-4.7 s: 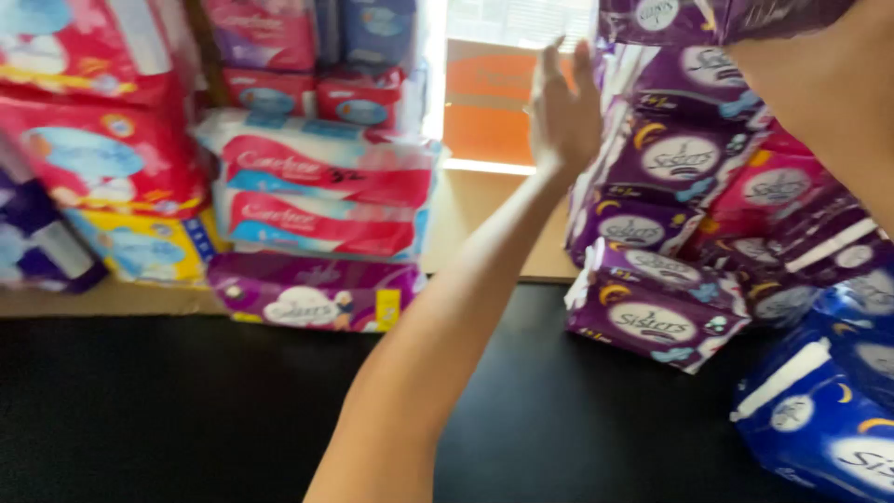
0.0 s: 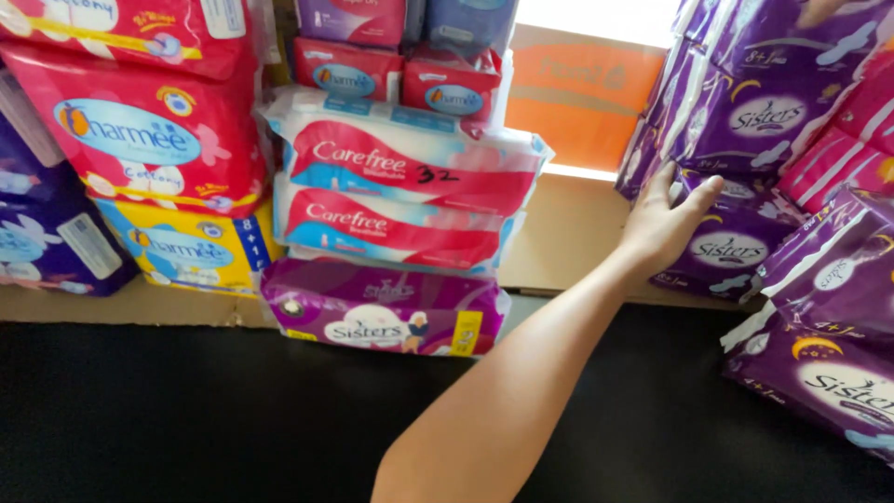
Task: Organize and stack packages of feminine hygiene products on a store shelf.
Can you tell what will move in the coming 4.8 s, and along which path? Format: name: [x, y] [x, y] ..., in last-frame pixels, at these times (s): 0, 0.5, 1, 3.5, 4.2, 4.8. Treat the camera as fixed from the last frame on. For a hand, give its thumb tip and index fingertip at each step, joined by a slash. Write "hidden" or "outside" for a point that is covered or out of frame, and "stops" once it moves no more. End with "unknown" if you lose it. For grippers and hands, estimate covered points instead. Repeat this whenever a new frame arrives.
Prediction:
purple Sisters pad pack: hidden hidden [537, 88] [533, 125] stops
purple Sisters pad pack: [796, 34] [796, 34] [796, 34] hidden [534, 56] [560, 45]
left hand: [722, 179]/[668, 157] [721, 189]/[646, 162] [707, 208]/[644, 174] [724, 222]/[651, 189] [728, 228]/[664, 218] [761, 240]/[660, 182]

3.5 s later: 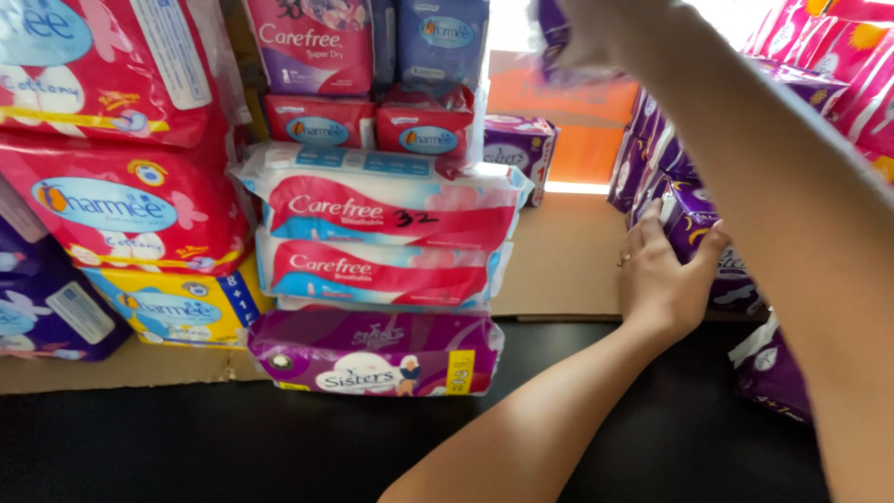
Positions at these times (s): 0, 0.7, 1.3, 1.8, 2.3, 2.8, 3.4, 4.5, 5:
purple Sisters pad pack: hidden [511, 80] [538, 71] stops
purple Sisters pad pack: [796, 92] [796, 92] [760, 114] [696, 68] [543, 184] [553, 176] stops
purple Sisters pad pack: hidden hidden hidden hidden hidden [636, 159] [636, 159] [637, 171] [613, 163]
purple Sisters pad pack: hidden hidden hidden hidden [715, 76] [695, 89] [715, 83] stops
left hand: [724, 228]/[646, 200] [729, 234]/[662, 228] [764, 245]/[653, 192] [760, 243]/[654, 190] [738, 243]/[667, 191] [762, 234]/[664, 188] [764, 250]/[660, 191] [727, 247]/[666, 194] [739, 252]/[667, 198]

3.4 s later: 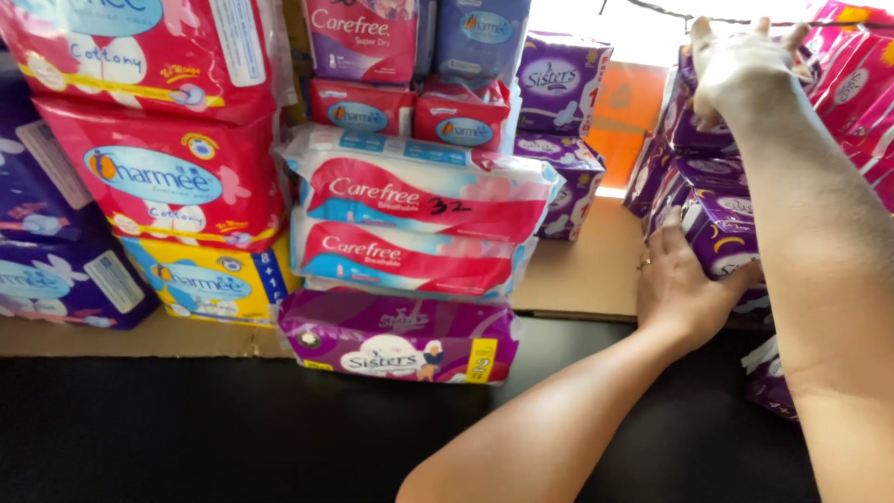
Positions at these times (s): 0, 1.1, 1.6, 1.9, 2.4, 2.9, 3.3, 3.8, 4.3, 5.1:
purple Sisters pad pack: [645, 177] [641, 186] [618, 177] stops
purple Sisters pad pack: [719, 105] [718, 108] [718, 108] [718, 108] [698, 108] [681, 109] [648, 99] [642, 97] [645, 94] [662, 99]
purple Sisters pad pack: [701, 175] [701, 175] [701, 175] [701, 175] [701, 175] [701, 175] [701, 175] [701, 175] [701, 175] [734, 194]
left hand: [763, 267]/[663, 206] [726, 262]/[669, 209] [739, 268]/[670, 213] [732, 265]/[668, 220] [726, 265]/[663, 211] [753, 270]/[667, 215] [758, 271]/[670, 214] [755, 273]/[677, 215] [749, 269]/[677, 212] [788, 278]/[685, 224]
right hand: [699, 126]/[708, 34] [645, 152]/[644, 149] [598, 125]/[614, 115] [653, 169]/[665, 152] [642, 133]/[661, 119] [675, 139]/[719, 59] [668, 104]/[672, 61] [641, 104]/[702, 70] [630, 96]/[644, 95] [692, 206]/[694, 141]

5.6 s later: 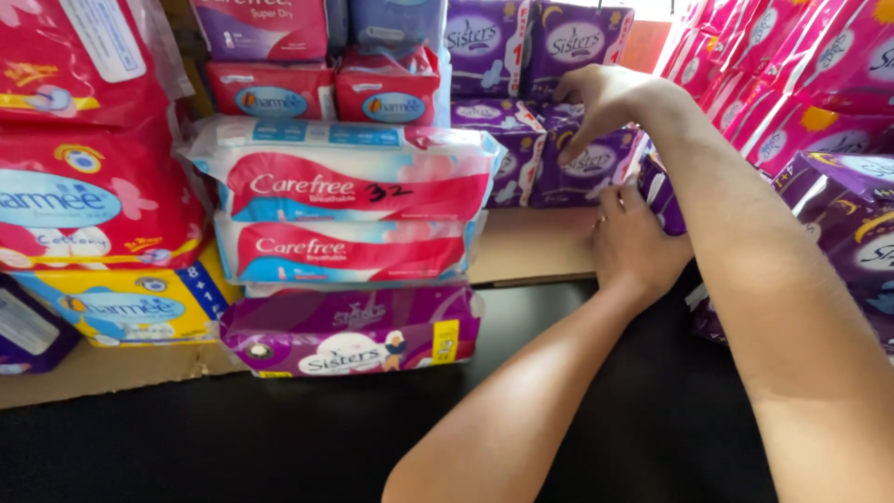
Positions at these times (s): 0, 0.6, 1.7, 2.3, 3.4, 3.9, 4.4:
purple Sisters pad pack: [670, 198] [698, 199] [532, 48] [491, 58] [565, 84] stops
dark purple Sisters pad pack: [845, 224] [845, 224] [845, 224] [845, 224] [845, 224] outside [680, 188]
left hand: [713, 228]/[628, 181] [682, 220]/[621, 138] [543, 76]/[413, 57] [541, 151]/[473, 73] [829, 171]/[753, 76] outside/[802, 95] [687, 189]/[655, 146]
right hand: [572, 163]/[563, 91] [646, 136]/[667, 101] [539, 67]/[552, 12] [491, 72]/[525, 2] [783, 38]/[801, 17] unknown

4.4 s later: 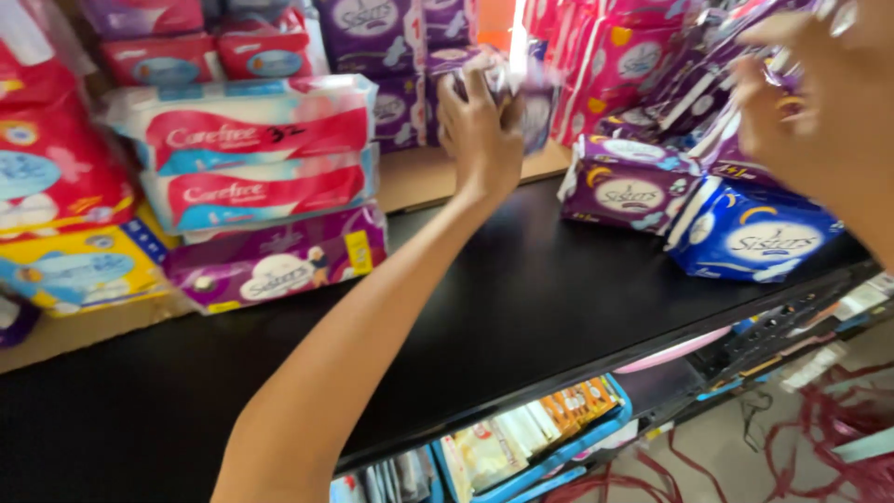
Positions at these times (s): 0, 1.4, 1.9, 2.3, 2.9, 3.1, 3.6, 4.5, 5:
purple Sisters pad pack: [370, 28] outside outside outside outside stops
dark purple Sisters pad pack: [506, 103] [471, 140] [451, 143] [466, 142] [503, 150] [470, 134] outside outside hidden
dark purple Sisters pad pack: [629, 187] [629, 187] [629, 187] [629, 187] [629, 187] [629, 187] [629, 187] [629, 187] [670, 191]
left hand: [514, 105]/[484, 73] [493, 186]/[498, 145] [492, 188]/[493, 153] [493, 188]/[499, 148] [504, 195]/[465, 119] [482, 158]/[421, 124] [494, 146]/[455, 98] [548, 173]/[536, 128] [653, 210]/[605, 105]
right hand: [733, 66]/[748, 42] outside outside outside [486, 119]/[443, 72] [511, 151]/[441, 106] outside outside [727, 69]/[723, 16]

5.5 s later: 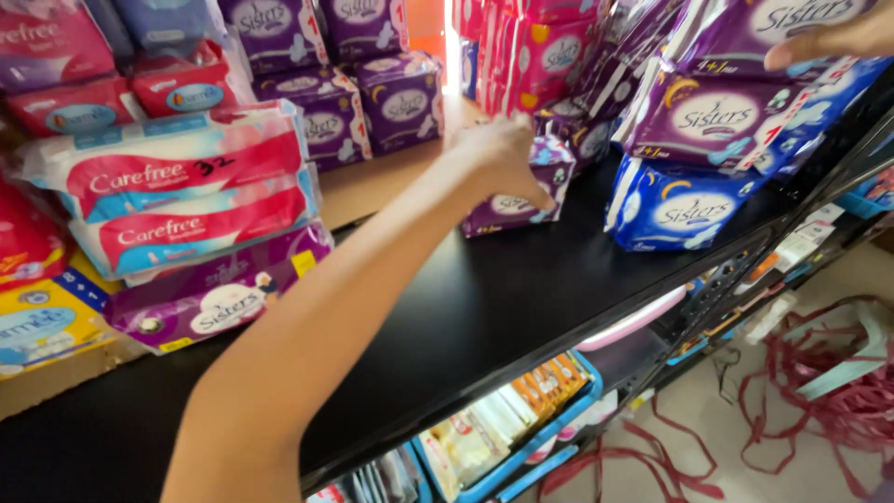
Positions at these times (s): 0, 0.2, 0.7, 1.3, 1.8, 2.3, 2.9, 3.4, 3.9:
dark purple Sisters pad pack: [520, 193] [528, 190] [473, 52] [361, 3] [338, 22] [331, 30] [364, 37] stops
dark purple Sisters pad pack: [782, 31] [782, 23] outside outside [455, 29] [416, 38] [418, 45] stops
dark purple Sisters pad pack: hidden hidden hidden hidden hidden hidden [687, 13] [719, 5] hidden
dark purple Sisters pad pack: [710, 120] [710, 120] [710, 120] [710, 120] [710, 120] [710, 120] [710, 120] [757, 90] [732, 2]
left hand: [546, 211]/[518, 133] [534, 225]/[522, 147] [464, 99]/[452, 13] [369, 2]/outside [376, 21]/outside [395, 34]/outside [627, 5]/outside outside unknown
right hand: [825, 73]/[829, 32] [780, 42]/outside outside outside [451, 25]/outside [409, 37]/outside outside [768, 122]/[768, 25] [731, 37]/outside

